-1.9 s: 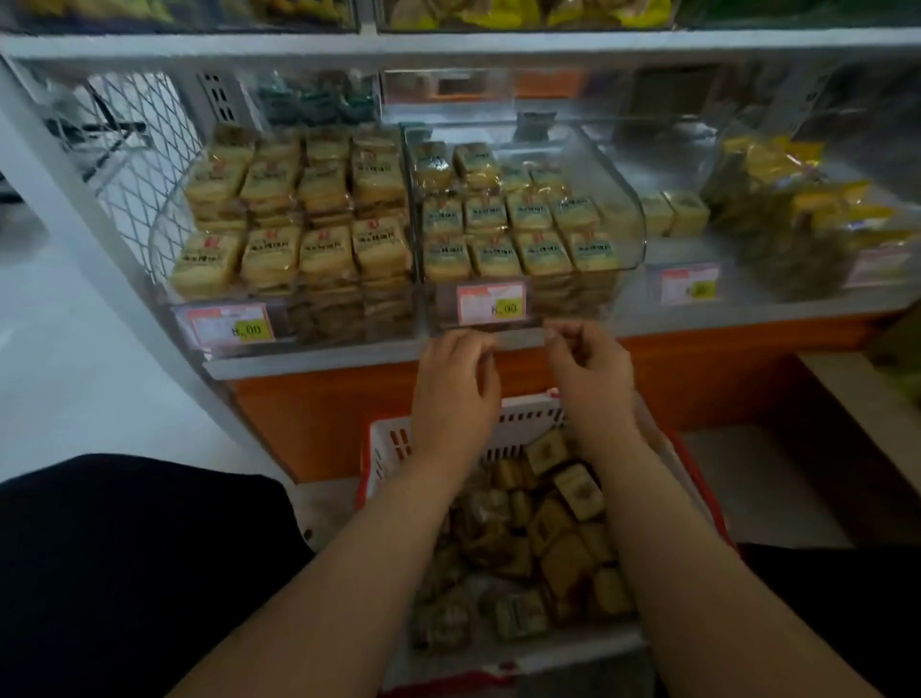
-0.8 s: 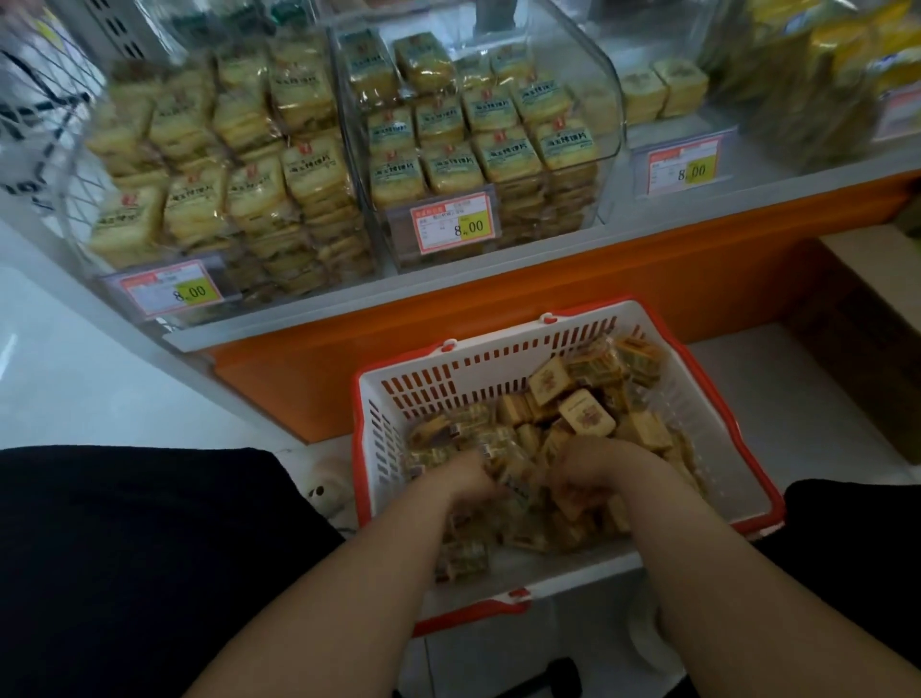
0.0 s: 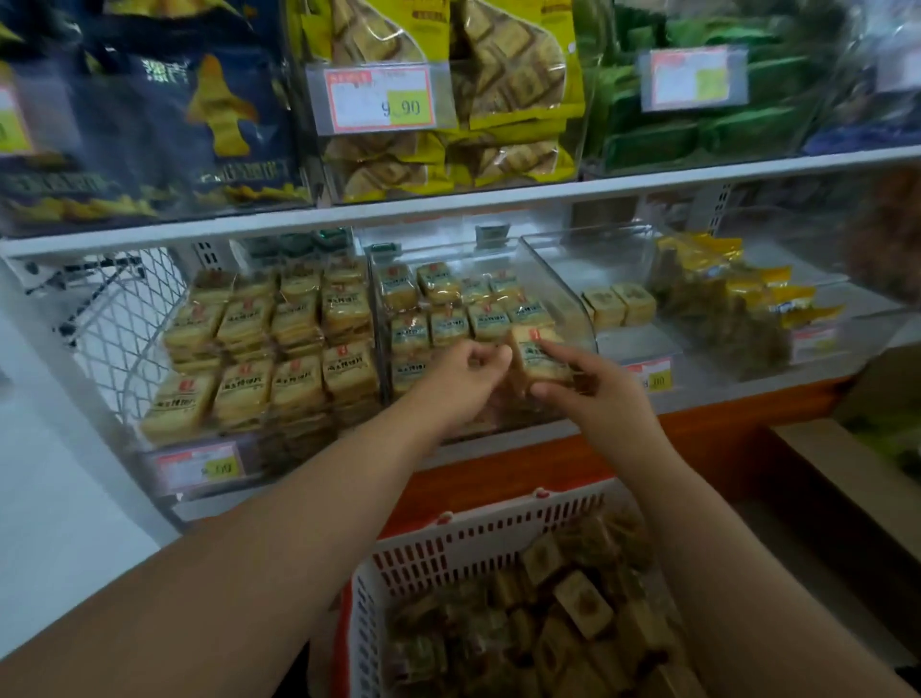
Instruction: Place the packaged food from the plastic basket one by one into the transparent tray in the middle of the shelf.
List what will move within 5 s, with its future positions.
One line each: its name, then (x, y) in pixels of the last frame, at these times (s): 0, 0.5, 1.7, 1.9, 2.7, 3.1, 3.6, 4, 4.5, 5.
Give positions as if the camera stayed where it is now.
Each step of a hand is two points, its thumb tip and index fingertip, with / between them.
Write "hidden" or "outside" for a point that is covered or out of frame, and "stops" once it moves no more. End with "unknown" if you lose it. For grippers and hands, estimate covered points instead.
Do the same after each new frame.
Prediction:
wrapped cracker pack with green label: (538, 354) (487, 271) (470, 280) stops
wrapped cracker pack with green label: hidden hidden hidden hidden hidden hidden hidden outside (474, 659) (500, 608)
left hand: (510, 349)/(506, 359) (442, 293)/(442, 268) (452, 300)/(440, 263) (455, 300)/(442, 265) (465, 310)/(475, 271) (458, 515)/(464, 500) (455, 688)/(428, 691) outside/(444, 694) outside (497, 632)/(483, 599)
right hand: (531, 387)/(537, 339) (492, 282)/(493, 261) (486, 288)/(493, 290) (494, 288)/(492, 291) (513, 309)/(510, 289) (524, 544)/(523, 536) (510, 687)/outside (500, 669)/(508, 694) (498, 695)/outside (507, 596)/(503, 575)

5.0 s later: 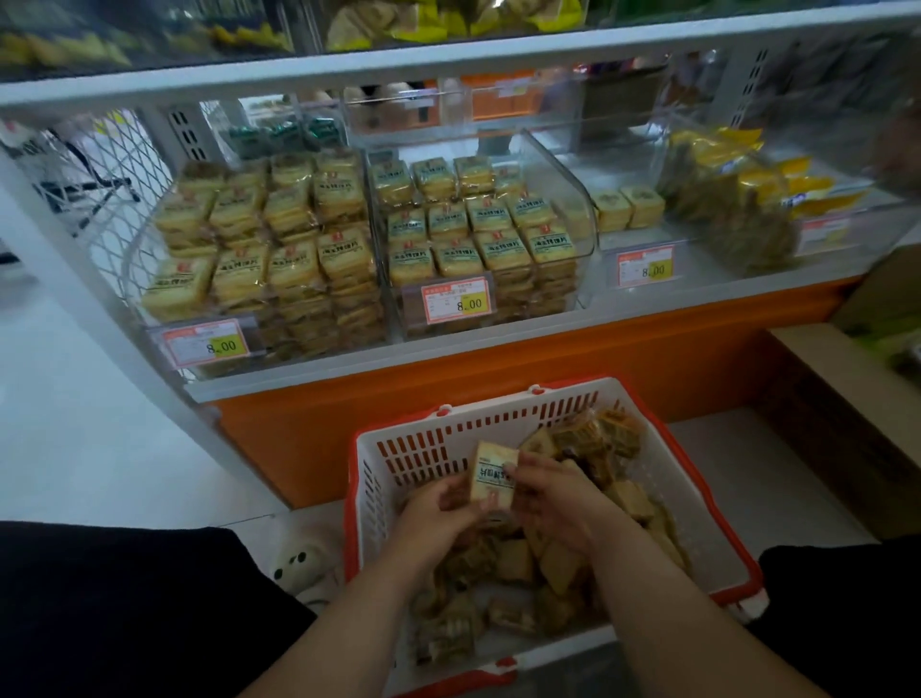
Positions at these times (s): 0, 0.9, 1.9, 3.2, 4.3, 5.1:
wrapped cracker pack with green label: (494, 475) (513, 195) (513, 169) stops
wrapped cracker pack with green label: hidden hidden hidden hidden (490, 491) (488, 360)
left hand: (491, 496)/(479, 472) (524, 226)/(496, 160) (510, 187)/(514, 147) (498, 336)/(510, 328) (481, 481)/(481, 486) (495, 331)/(471, 347)
right hand: (501, 469)/(498, 455) (529, 199)/(533, 219) (556, 177)/(558, 167) (547, 328)/(547, 330) (527, 486)/(517, 486) (501, 367)/(505, 357)

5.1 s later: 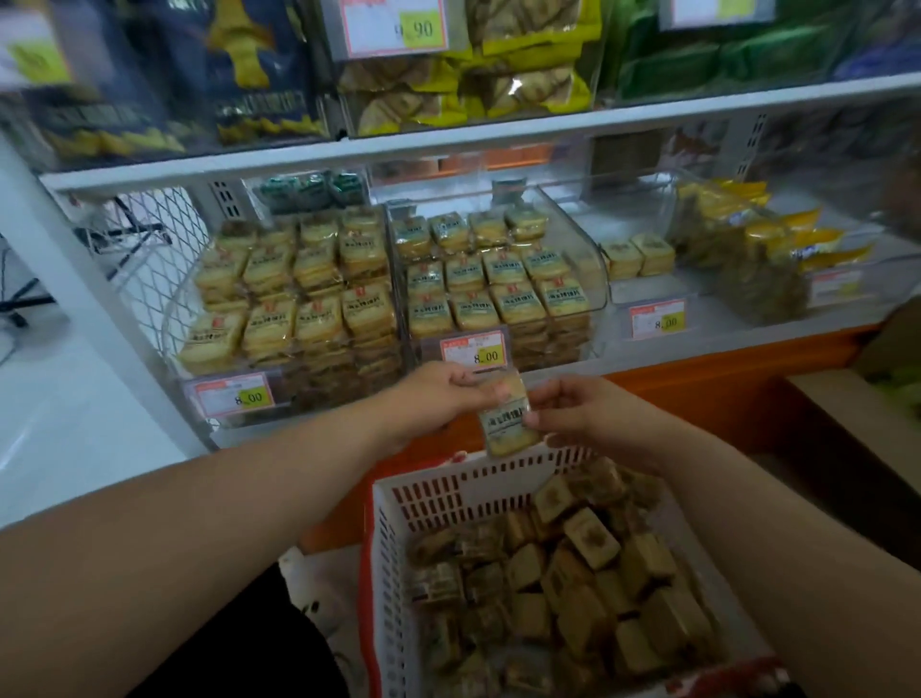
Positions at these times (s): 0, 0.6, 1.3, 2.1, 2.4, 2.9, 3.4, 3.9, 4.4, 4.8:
wrapped cracker pack with green label: (505, 414) (444, 259) (422, 268) stops
wrapped cracker pack with green label: hidden hidden hidden hidden hidden hidden (458, 568) (491, 527) (484, 434) (500, 272)
left hand: (512, 386)/(488, 402) (419, 318)/(400, 262) (428, 324)/(402, 260) (422, 330)/(391, 259) (409, 325)/(398, 277) (445, 579)/(451, 555) (472, 565)/(438, 534) (479, 510)/(497, 527) (469, 426)/(468, 403) (448, 256)/(454, 244)
right hand: (518, 422)/(522, 411) (452, 257)/(466, 256) (426, 264)/(436, 270) (429, 280)/(450, 278) (485, 321)/(482, 309) (507, 560)/(507, 571) (530, 569)/(523, 573) (524, 510)/(515, 512) (500, 437)/(500, 423) (516, 284)/(524, 276)

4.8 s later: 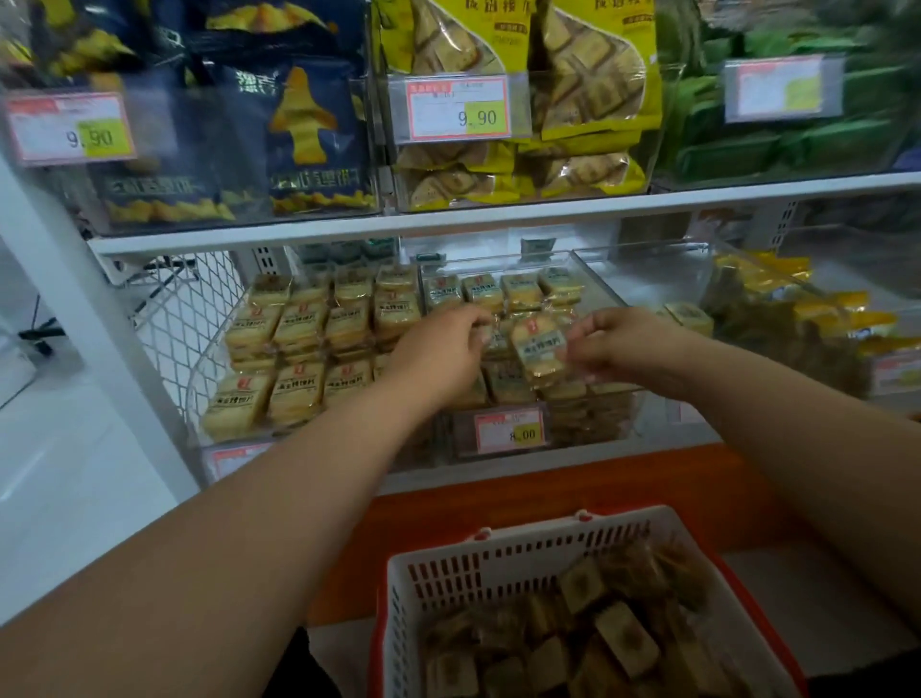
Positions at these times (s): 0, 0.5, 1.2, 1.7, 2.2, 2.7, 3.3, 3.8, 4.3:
wrapped cracker pack with green label: (540, 345) (501, 322) (504, 327) (495, 325) stops
wrapped cracker pack with green label: hidden hidden hidden hidden hidden (454, 622) (548, 636) (554, 553) (551, 469)
left hand: (487, 328)/(493, 314) (458, 341)/(477, 312) (463, 346)/(481, 320) (531, 427)/(542, 409) (467, 619)/(457, 615) (466, 617)/(465, 603) (548, 657)/(554, 625) (545, 567)/(541, 531) (487, 465)/(511, 426)
right hand: (558, 361)/(566, 352) (506, 324)/(523, 336) (512, 341)/(519, 349) (548, 409)/(539, 399) (538, 613)/(540, 605) (547, 624)/(542, 630) (556, 615)/(546, 630) (576, 554)/(561, 545) (590, 448)/(577, 464)

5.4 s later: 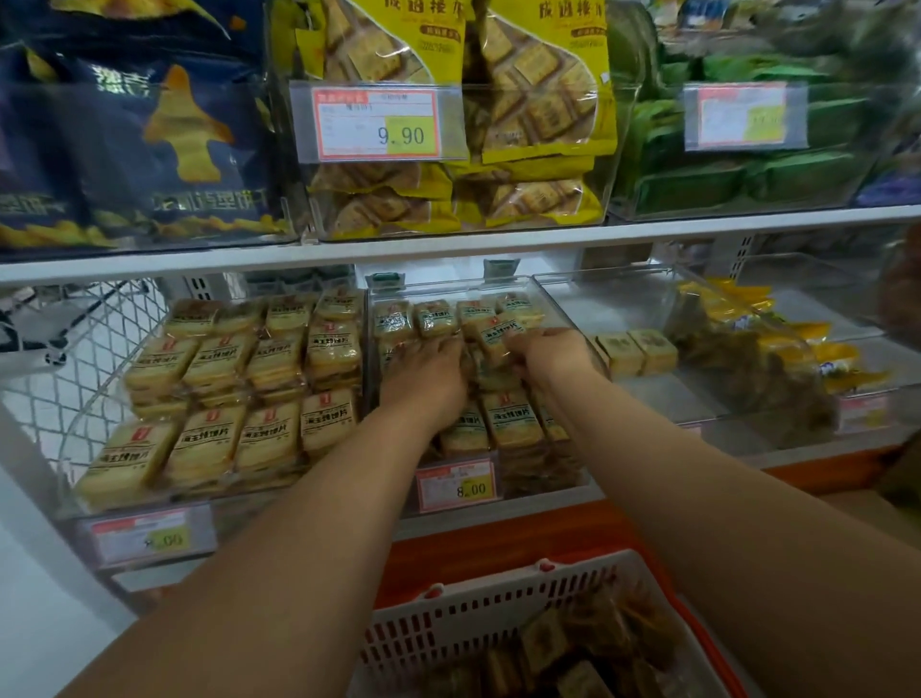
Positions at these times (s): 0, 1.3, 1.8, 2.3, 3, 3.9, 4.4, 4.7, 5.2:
wrapped cracker pack with green label: hidden hidden hidden (457, 686) (502, 683) (526, 560) (562, 368) (554, 332) (537, 350)
left hand: (464, 362)/(463, 333) (485, 378)/(499, 352) (457, 668)/(467, 656) outside/(461, 663) (514, 693)/(507, 654) (520, 551)/(518, 540) (545, 334)/(548, 346) (518, 344)/(513, 322) (495, 371)/(514, 331)
right hand: (500, 336)/(511, 344) (546, 385)/(535, 396) (537, 671)/(532, 684) (549, 695)/outside (542, 647)/(529, 665) (539, 592)/(521, 506) (561, 416)/(556, 342) (550, 348)/(551, 311) (544, 337)/(550, 330)

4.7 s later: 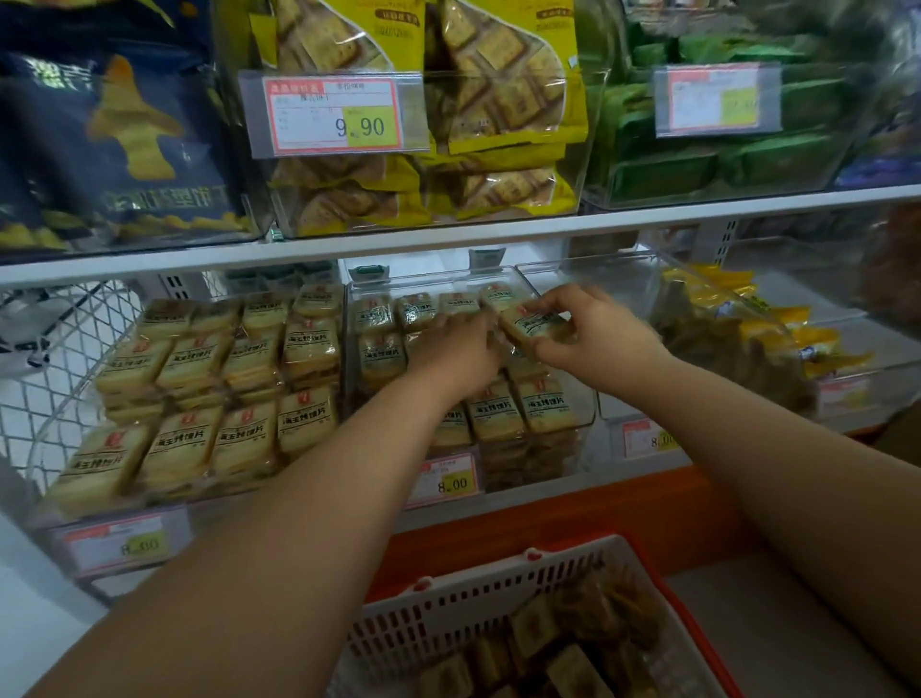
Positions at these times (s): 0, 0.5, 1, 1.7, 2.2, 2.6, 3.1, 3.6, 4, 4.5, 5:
wrapped cracker pack with green label: (535, 324) (520, 341) (519, 337) (521, 333) (517, 329) (523, 335) stops
wrapped cracker pack with green label: hidden hidden hidden hidden hidden hidden hidden hidden outside outside (475, 561)
left hand: (499, 337)/(495, 315) (477, 364)/(496, 324) (475, 366)/(493, 324) (510, 354)/(503, 335) (508, 355)/(496, 317) (494, 368)/(494, 336) (467, 630)/(480, 624) outside outside outside/(474, 680) (466, 607)/(455, 586)
right hand: (530, 341)/(531, 303) (525, 329)/(532, 322) (538, 346)/(522, 327) (532, 352)/(529, 329) (549, 351)/(530, 336) (547, 361)/(531, 342) (516, 656)/(508, 643) outside outside outside (465, 585)/(472, 577)

